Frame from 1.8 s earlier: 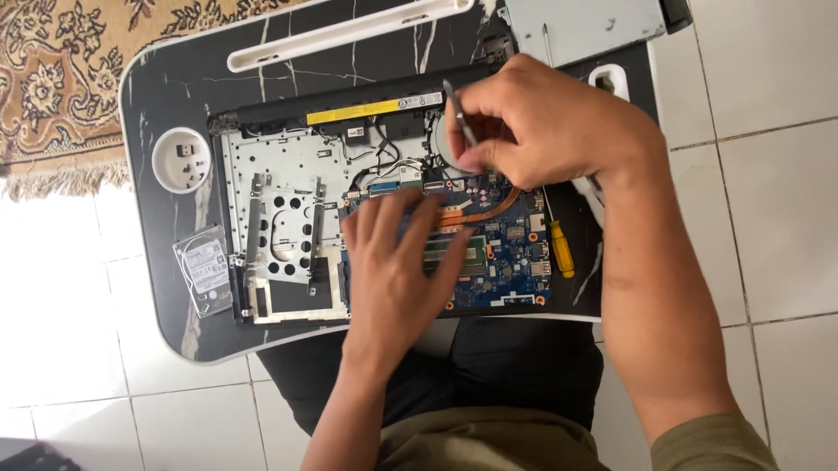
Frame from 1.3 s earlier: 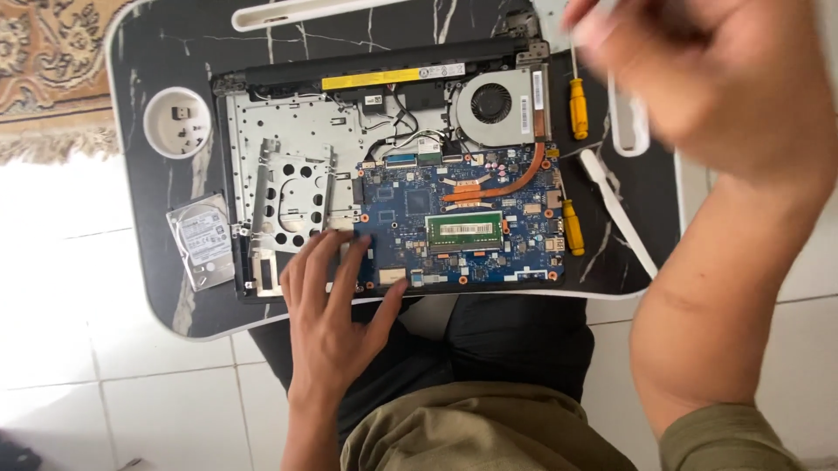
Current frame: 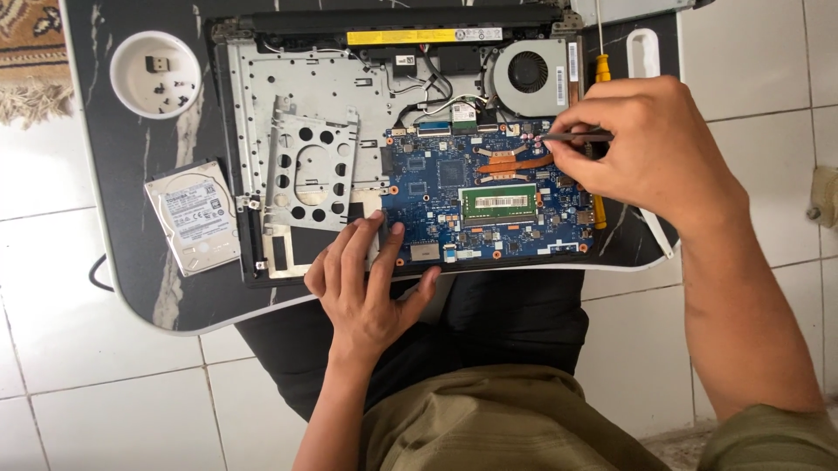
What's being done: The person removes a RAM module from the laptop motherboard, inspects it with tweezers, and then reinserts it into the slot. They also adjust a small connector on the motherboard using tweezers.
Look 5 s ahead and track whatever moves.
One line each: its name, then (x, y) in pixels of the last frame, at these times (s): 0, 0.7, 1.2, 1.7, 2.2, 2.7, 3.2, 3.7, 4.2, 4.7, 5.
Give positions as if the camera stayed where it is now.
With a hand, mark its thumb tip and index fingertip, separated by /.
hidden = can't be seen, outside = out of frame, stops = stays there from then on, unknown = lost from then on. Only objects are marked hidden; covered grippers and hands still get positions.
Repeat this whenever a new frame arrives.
metal tweezers: (576, 136) (610, 202) (602, 192) (673, 135) (643, 147) (619, 153) (601, 158) (608, 163) (522, 150) (513, 170) (486, 176)
left hand: (437, 263)/(400, 229) (436, 248)/(414, 228) (482, 238)/(457, 199) (507, 202)/(482, 168) (512, 204)/(480, 159) (483, 185)/(461, 149) (488, 187)/(464, 157) (487, 185)/(462, 157) (479, 180)/(458, 162) (476, 180)/(457, 162) (477, 181)/(465, 165)
right hand: (554, 142)/(558, 138) (577, 205)/(582, 186) (575, 190)/(574, 180) (716, 123)/(637, 131) (674, 140)/(616, 153) (573, 149)/(600, 156) (563, 149)/(576, 161) (564, 154)/(574, 164) (491, 147)/(497, 163) (492, 150)/(482, 175) (501, 158)/(473, 182)

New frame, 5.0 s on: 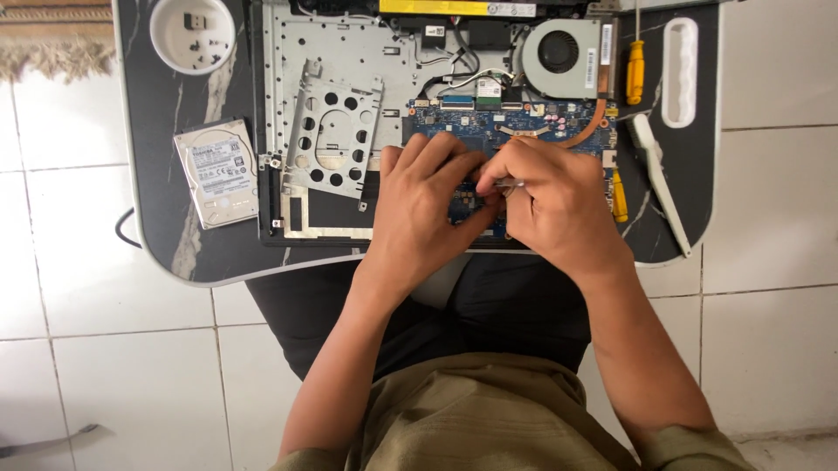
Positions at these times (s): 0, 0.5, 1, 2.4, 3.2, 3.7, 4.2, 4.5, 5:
green RAM module: (512, 182) (519, 171) (516, 100) (488, 110) (492, 115) (505, 108) (505, 91) (509, 98) (517, 104)
metal tweezers: (504, 183) (691, 180) (674, 148) (588, 60) (590, 61) (643, 43) (665, 10) (672, 10) (677, 4)
left hand: (495, 187)/(485, 170) (496, 179)/(496, 172) (483, 127)/(484, 110) (467, 98)/(474, 46) (470, 112)/(461, 71) (479, 90)/(472, 38) (473, 60)/(458, 74) (464, 46)/(452, 86) (453, 65)/(457, 93)
right hand: (521, 166)/(491, 188) (650, 165)/(672, 177) (656, 135)/(638, 119) (532, 108)/(542, 71) (527, 133)/(556, 87) (538, 122)/(583, 63) (565, 42)/(580, 58) (576, 47)/(583, 70) (594, 39)/(588, 73)

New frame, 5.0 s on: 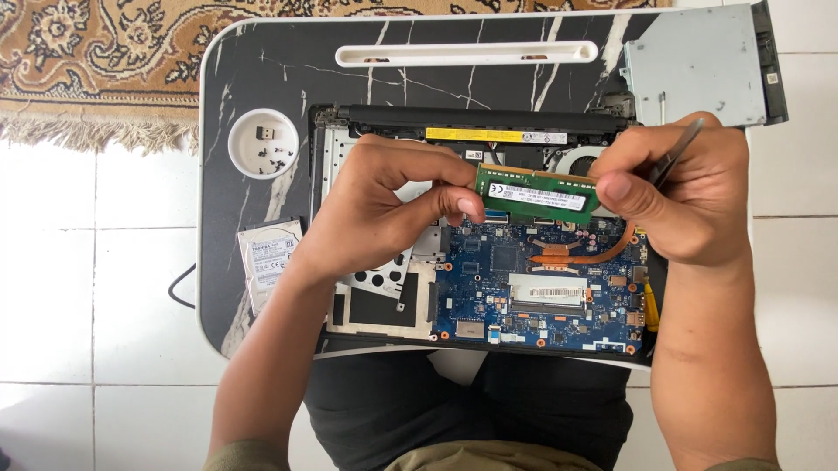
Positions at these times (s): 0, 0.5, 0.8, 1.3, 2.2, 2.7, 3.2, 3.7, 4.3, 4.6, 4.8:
green RAM module: (537, 195) (548, 209) (536, 215) (527, 192) (537, 221) (538, 204) (538, 207) (533, 208) (537, 214) (529, 208) (531, 211)
metal tweezers: (674, 153) (678, 148) (658, 150) (615, 174) (635, 165) (675, 158) (694, 168) (669, 170) (682, 170) (707, 183) (694, 178)
left hand: (478, 197)/(480, 220) (499, 240)/(493, 225) (504, 252)/(526, 184) (517, 256)/(513, 209) (524, 254)/(545, 166) (512, 233)/(508, 172) (510, 237)/(499, 176) (510, 233)/(501, 178) (511, 245)/(500, 185) (507, 237)/(495, 185) (509, 241)/(503, 183)
right hand: (601, 176)/(598, 195) (610, 174)/(601, 193) (581, 176)/(580, 198) (543, 217)/(536, 190) (562, 208)/(564, 203) (591, 241)/(579, 177) (594, 237)/(600, 173) (569, 245)/(579, 176) (583, 243)/(598, 174) (726, 196)/(740, 158) (696, 202)/(704, 172)

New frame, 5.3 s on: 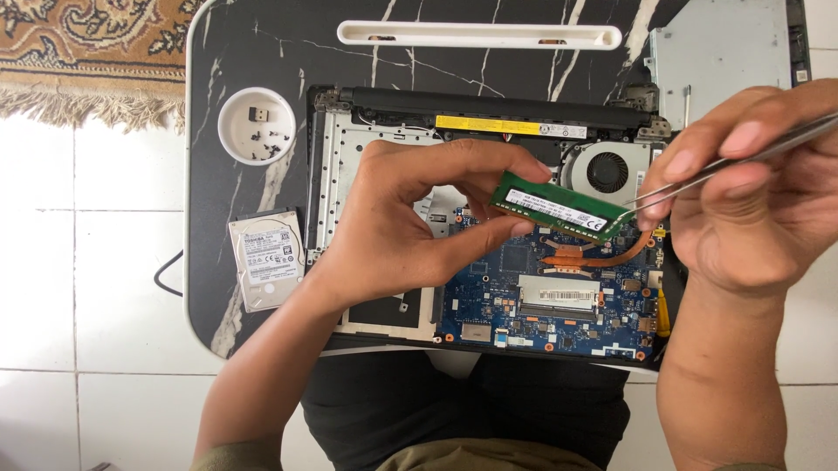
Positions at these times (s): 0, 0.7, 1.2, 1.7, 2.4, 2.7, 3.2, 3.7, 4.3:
green RAM module: (559, 209) (555, 208) (554, 209) (560, 215) (568, 226) (568, 227) (561, 225) stops
metal tweezers: (727, 162) (718, 153) (712, 151) (692, 140) (674, 142) (678, 142) (683, 142) (683, 142) (691, 147)
left hand: (533, 224)/(540, 177) (532, 220)/(546, 179) (529, 224)/(548, 180) (540, 232)/(557, 187) (544, 245)/(561, 183) (542, 252)/(558, 187) (540, 246)/(553, 188) stops
right hand: (736, 170)/(738, 144) (677, 159)/(696, 137) (659, 160)/(678, 141) (630, 157)/(653, 161) (637, 165)/(657, 160) (637, 167)/(663, 165) (628, 161)/(658, 165) (629, 164)/(655, 162) (626, 167)/(660, 174)

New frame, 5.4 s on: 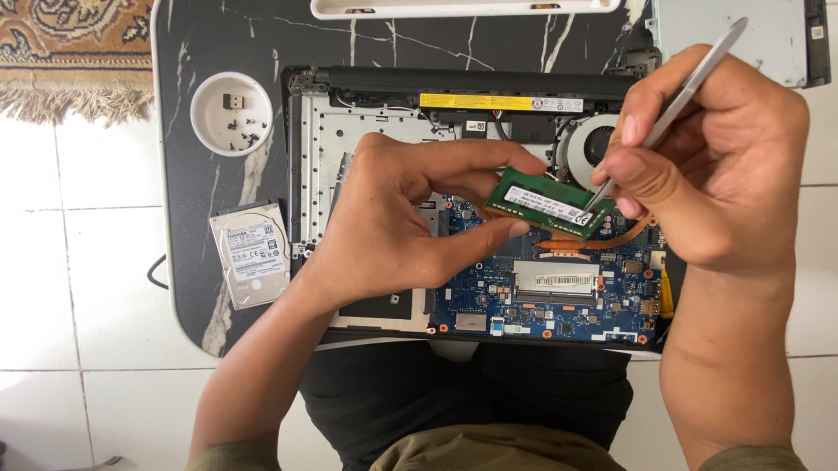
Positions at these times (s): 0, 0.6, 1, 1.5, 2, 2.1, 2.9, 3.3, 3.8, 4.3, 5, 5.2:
green RAM module: (549, 204) (541, 202) (541, 202) (540, 199) (536, 196) (534, 195) (523, 196) (515, 191) (516, 193) (505, 193) (510, 199) (513, 206)
metal tweezers: (666, 115) (672, 121) (657, 122) (660, 121) (646, 115) (642, 115) (619, 134) (612, 134) (608, 134) (663, 128) (644, 164) (620, 161)
left hand: (528, 227)/(539, 168) (528, 230)/(538, 164) (523, 223)/(537, 162) (526, 222)/(536, 160) (522, 223)/(530, 159) (520, 223)/(528, 160) (504, 212)/(542, 120) (502, 202)/(536, 117) (505, 202)/(538, 120) (485, 194)/(533, 115) (491, 203)/(536, 123) (500, 211)/(541, 133)
right hand: (601, 148)/(631, 137) (591, 146)/(630, 147) (591, 143)/(625, 135) (581, 141)/(625, 138) (577, 132)/(615, 130) (574, 132)/(613, 131) (572, 137)/(607, 133) (571, 132)/(602, 130) (574, 128)/(605, 125) (621, 156)/(643, 120) (600, 193)/(633, 164) (582, 179)/(616, 167)

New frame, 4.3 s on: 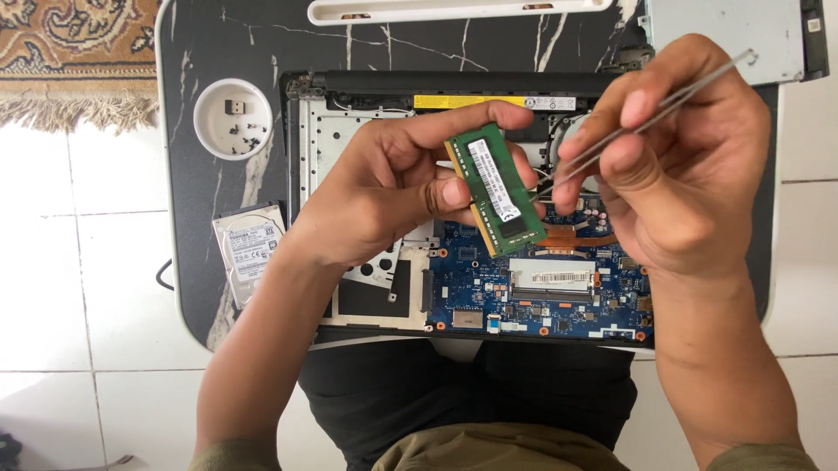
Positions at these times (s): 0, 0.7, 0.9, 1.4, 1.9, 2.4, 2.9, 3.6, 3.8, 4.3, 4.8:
green RAM module: (495, 190) (501, 195) (505, 203) (506, 204) (498, 197) (489, 186) (487, 184) (490, 184) (510, 207) stops
metal tweezers: (648, 123) (629, 159) (607, 156) (612, 151) (616, 157) (598, 148) (597, 152) (598, 150) (620, 140) (620, 137) (620, 130)
left hand: (473, 190)/(523, 114) (481, 199)/(526, 121) (492, 208)/(531, 130) (493, 213)/(533, 139) (477, 195)/(523, 121) (468, 185)/(514, 111) (470, 186)/(513, 114) (475, 187)/(514, 115) (499, 208)/(538, 142) (497, 208)/(541, 139) (500, 210)/(545, 143)
right hand: (607, 151)/(630, 115) (586, 187)/(620, 158) (569, 174)/(605, 162) (556, 165)/(599, 158) (563, 170)/(605, 158) (551, 146)/(598, 162) (554, 154)/(608, 167) (557, 151)/(610, 162) (573, 138)/(632, 153) (581, 135)/(636, 148) (583, 125)/(639, 139)

